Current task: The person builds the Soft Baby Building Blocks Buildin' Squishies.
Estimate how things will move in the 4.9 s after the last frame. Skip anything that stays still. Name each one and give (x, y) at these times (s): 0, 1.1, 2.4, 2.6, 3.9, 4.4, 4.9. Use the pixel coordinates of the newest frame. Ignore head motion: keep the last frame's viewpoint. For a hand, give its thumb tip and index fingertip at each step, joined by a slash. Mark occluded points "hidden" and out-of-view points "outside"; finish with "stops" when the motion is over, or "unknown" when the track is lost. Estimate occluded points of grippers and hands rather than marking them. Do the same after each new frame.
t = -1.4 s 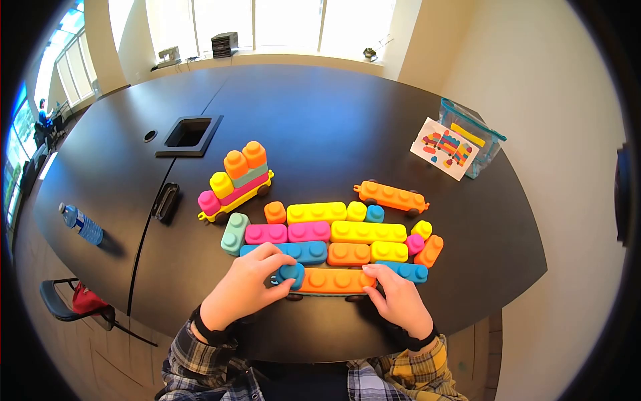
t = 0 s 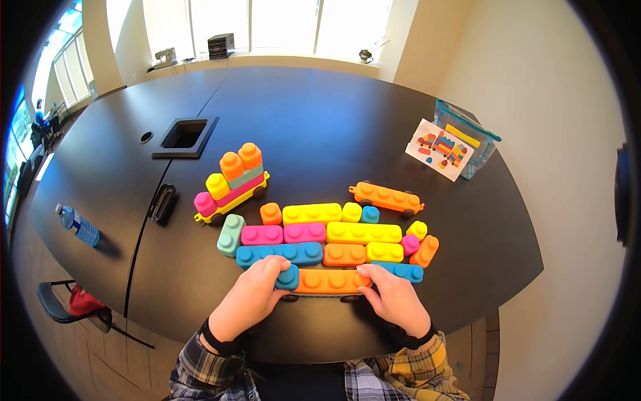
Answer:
yellow three-stud block: (312, 214) (334, 219) (334, 278) (336, 278) (336, 279) (340, 279) (345, 278)
pink two-stud block: (261, 236) (261, 236) (261, 236) (261, 236) (262, 235) (293, 261) (297, 273)
left hand: (288, 290)/(285, 265) (287, 288)/(286, 270) (287, 288)/(284, 270) (286, 288)/(283, 268) (248, 241)/(248, 224) (274, 270)/(272, 248) (283, 278)/(279, 257)
right hand: (361, 286)/(362, 269) (365, 223)/(367, 207) (345, 292)/(341, 260) (359, 288)/(360, 259) stops

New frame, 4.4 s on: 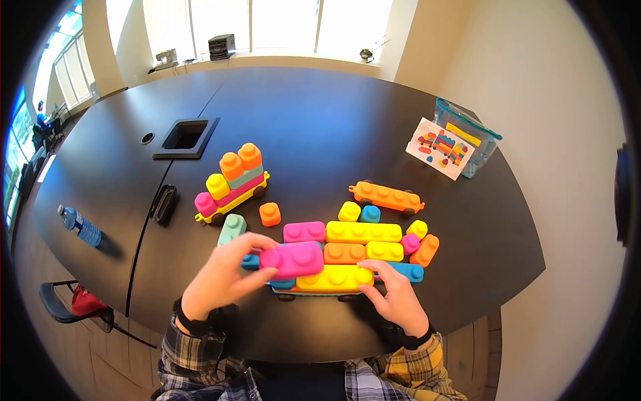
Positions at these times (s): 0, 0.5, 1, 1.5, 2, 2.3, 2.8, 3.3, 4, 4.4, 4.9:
yellow three-stud block: (339, 279) (344, 278) (343, 277) (342, 279) (342, 279) (342, 279) (342, 279) (329, 290) stops
pink two-stud block: (291, 260) (295, 272) (293, 273) (291, 274) (289, 274) (288, 274) (287, 273) (292, 273) stops
pink two-stud block: (304, 232) (304, 232) (304, 232) (304, 232) (303, 232) (303, 232) (351, 249) (352, 270) stops
left hand: (272, 269)/(271, 247) (281, 277)/(278, 256) (285, 285)/(278, 259) (294, 285)/(281, 253) stops
right hand: (359, 285)/(362, 263) (357, 285)/(361, 262) (357, 285)/(361, 263) (359, 273)/(361, 252) (319, 234)/(320, 221) (318, 233)/(318, 221) (367, 252)/(370, 234) (352, 279)/(351, 254) (362, 280)/(368, 252) stops

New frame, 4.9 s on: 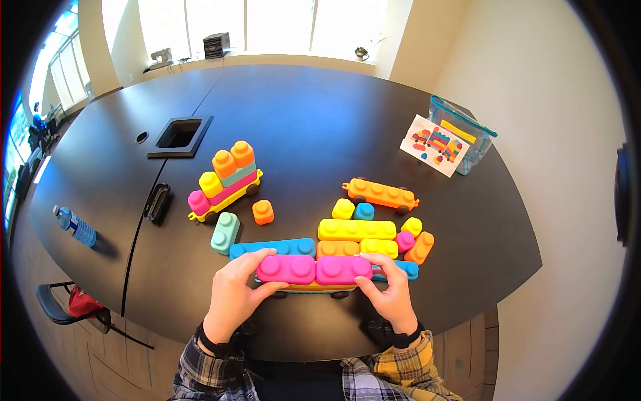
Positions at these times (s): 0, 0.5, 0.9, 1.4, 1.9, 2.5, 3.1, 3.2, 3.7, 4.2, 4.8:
mint green wagon base: (311, 292) (306, 292) (303, 294) (299, 297) (300, 296) (301, 295) (302, 295) (303, 295) (304, 295) (304, 296) (302, 291)
yellow three-stud block: (322, 286) (318, 286) (316, 287) (310, 289) (310, 290) (312, 289) (312, 288) (312, 288) (314, 288) (314, 290) (309, 283)
pink two-stud block: (286, 269) (279, 279) (279, 279) (279, 279) (285, 290) (287, 289) (279, 287) (280, 287) (282, 288) (283, 290) (277, 279)
pink two-stud block: (344, 270) (341, 270) (339, 271) (333, 285) (333, 286) (333, 285) (335, 284) (335, 284) (336, 284) (336, 285) (332, 280)
long blue four-stud block: (272, 248) (272, 249) (266, 223) (310, 260) (310, 263) (310, 264) (311, 264) (312, 263) (313, 265) (314, 266) (308, 259)
small orange one-stud block: (262, 212) (262, 212) (262, 212) (262, 212) (262, 212) (262, 212) (266, 211) (268, 212) (259, 240) (262, 263) (257, 248)
left hand: (284, 280)/(270, 250) (245, 266)/(247, 239) (238, 243)/(235, 213) (274, 278)/(268, 237) (279, 277)/(274, 244) (281, 276)/(273, 244) (266, 221)/(263, 195) (262, 219)/(261, 201) (256, 254)/(260, 214) (260, 279)/(264, 241) (262, 277)/(256, 242)
right hand: (352, 276)/(359, 252) (351, 276)/(359, 253) (350, 276)/(358, 253) (359, 270)/(368, 234) (357, 271)/(360, 242) (357, 270)/(358, 244) (358, 272)/(358, 244) (358, 271)/(359, 244) (359, 272)/(357, 244) stops

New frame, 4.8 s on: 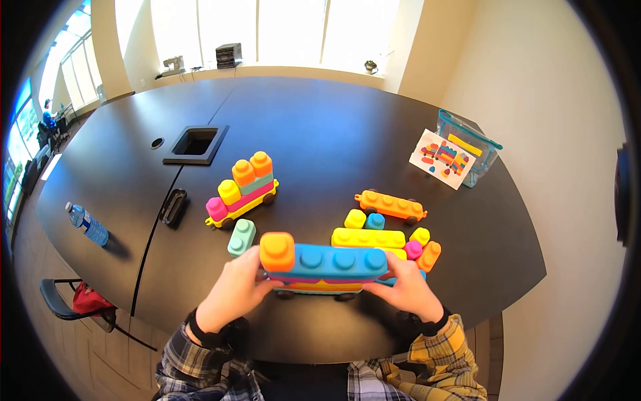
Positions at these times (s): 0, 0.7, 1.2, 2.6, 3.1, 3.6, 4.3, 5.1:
mint green wagon base: (319, 293) (323, 188) (321, 189) stops
long orange four-stud block: (320, 289) (324, 182) stops
yellow three-stud block: (325, 285) (330, 175) stops
pink two-stud block: (298, 280) (309, 162) stops
pink two-stud block: (348, 282) (346, 165) (347, 169) stops
long blue four-stud block: (327, 262) (330, 149) stops
small orange one-stud block: (277, 252) (300, 135) stops
orange wagon base: (392, 207) (392, 207) (392, 207) (391, 197) (321, 293) (326, 292) (330, 287) (331, 286)
left hand: (279, 280)/(275, 247) (297, 166)/(290, 146) (260, 170)/(261, 140) (286, 278)/(285, 247) (303, 306)/(298, 266) (300, 299)/(298, 274) (299, 298)/(298, 272) (293, 291)/(292, 271)
right hand: (363, 283)/(366, 250) (354, 171)/(359, 152) (355, 176)/(360, 157) (402, 208)/(399, 191) (336, 301)/(326, 277) (339, 297)/(332, 274) (361, 292)/(361, 277) (428, 277)/(434, 265)

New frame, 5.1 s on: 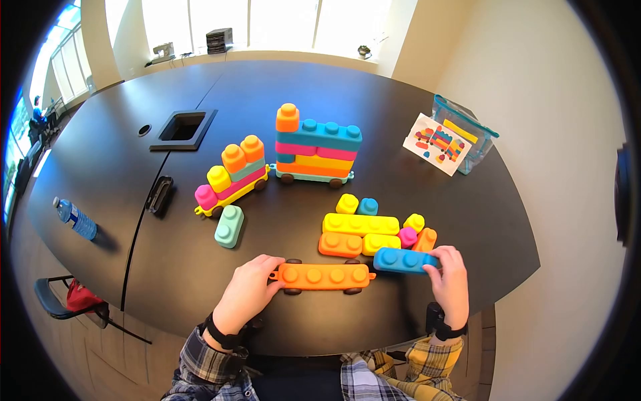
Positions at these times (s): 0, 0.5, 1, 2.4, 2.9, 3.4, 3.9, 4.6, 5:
orange wagon base: (322, 277) (316, 288) (317, 288) (333, 285) (328, 287) (325, 287) (326, 287) (326, 287) (307, 287)
blue three-stud block: (406, 261) (318, 272) (313, 274) (313, 272) (313, 273) (313, 273) (313, 273) (314, 272) (333, 271)
small yellow one-stud block: (347, 205) (347, 205) (347, 205) (346, 198) (364, 267) (362, 271) stops
orange two-stud block: (340, 245) (340, 245) (340, 245) (340, 245) (340, 245) (340, 245) (340, 245) (340, 243) (300, 267)
left hand: (283, 281)/(282, 259) (291, 282)/(292, 249) (287, 279)/(287, 261) (292, 282)/(296, 260) (292, 282)/(295, 260) (292, 281)/(295, 260) (293, 282)/(295, 260) (292, 282)/(295, 258) (284, 281)/(279, 236)
right hand: (423, 266)/(430, 254) (341, 280)/(348, 264) (333, 281)/(341, 266) (350, 201)/(353, 192) (372, 274)/(373, 256) (362, 277)/(364, 261) (365, 277)/(367, 257) (354, 245)/(358, 235) (316, 275)/(316, 250)

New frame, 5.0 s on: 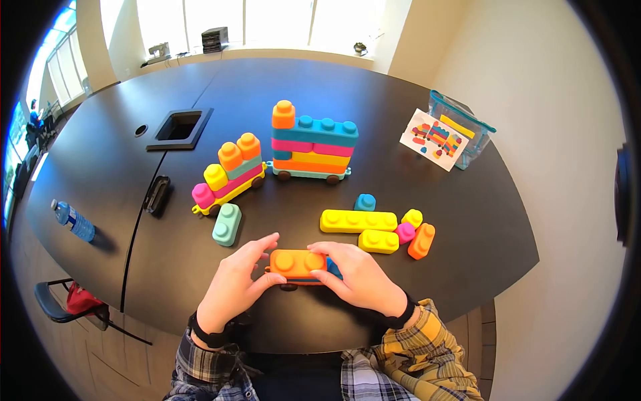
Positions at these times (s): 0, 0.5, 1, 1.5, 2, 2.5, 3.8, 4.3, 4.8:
orange wagon base: (306, 284) (305, 284) (324, 284) (323, 284) (322, 283) (322, 283) (321, 284) (320, 283) (310, 284)
blue three-stud block: (332, 268) (330, 273) (334, 269) (334, 269) (328, 274) (317, 279) stops
orange two-stud block: (422, 241) (422, 241) (419, 236) (423, 239) (358, 258) (350, 265) stops
yellow two-stud block: (379, 241) (379, 241) (379, 241) (379, 241) (379, 241) (379, 241) (379, 241) (382, 239) (308, 255)
left hand: (283, 278)/(277, 233) (288, 272)/(284, 248) (294, 273)/(290, 249) (294, 273)/(290, 249) (292, 273)/(288, 248) (293, 273)/(288, 249) (294, 275)/(287, 247) (288, 279)/(279, 247) (289, 279)/(279, 240)
right hand: (314, 272)/(314, 247) (312, 273)/(316, 251) (400, 234)/(414, 223) (418, 242)/(435, 217) (380, 268)/(367, 239) (367, 274)/(347, 254) (392, 246)/(392, 228) (392, 246)/(393, 228) (326, 271)/(319, 238)

